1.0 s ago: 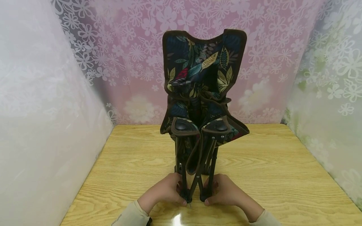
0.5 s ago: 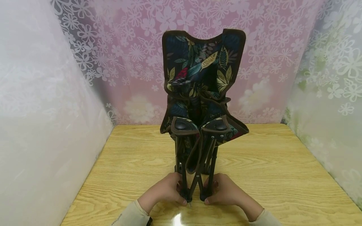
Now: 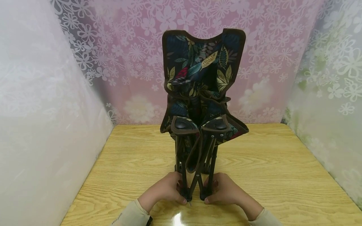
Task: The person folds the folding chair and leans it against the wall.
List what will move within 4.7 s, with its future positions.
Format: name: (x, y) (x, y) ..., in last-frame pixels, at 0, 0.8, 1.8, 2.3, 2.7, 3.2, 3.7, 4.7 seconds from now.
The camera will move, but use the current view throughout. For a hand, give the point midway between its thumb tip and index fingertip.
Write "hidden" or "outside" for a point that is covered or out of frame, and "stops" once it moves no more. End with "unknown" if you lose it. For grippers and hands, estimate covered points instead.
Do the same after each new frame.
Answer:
leaf-patterned folding chair: (201, 116) (201, 116) (201, 113) (201, 112) (201, 112) (201, 112) (201, 111) (200, 107)
left hand: (190, 195) (190, 195) (190, 192) (190, 191) (189, 190) (189, 190) (189, 190) (190, 184)
right hand: (208, 193) (207, 193) (208, 191) (207, 190) (207, 189) (207, 189) (207, 189) (207, 183)

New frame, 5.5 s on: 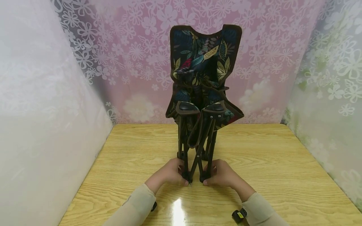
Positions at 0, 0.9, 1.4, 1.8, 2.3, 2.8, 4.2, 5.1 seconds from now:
left hand: (191, 178) (192, 172) (192, 173) (192, 173) (192, 172) (191, 172) (192, 172) (193, 169)
right hand: (208, 177) (207, 173) (207, 173) (207, 173) (207, 173) (207, 173) (207, 172) (207, 169)

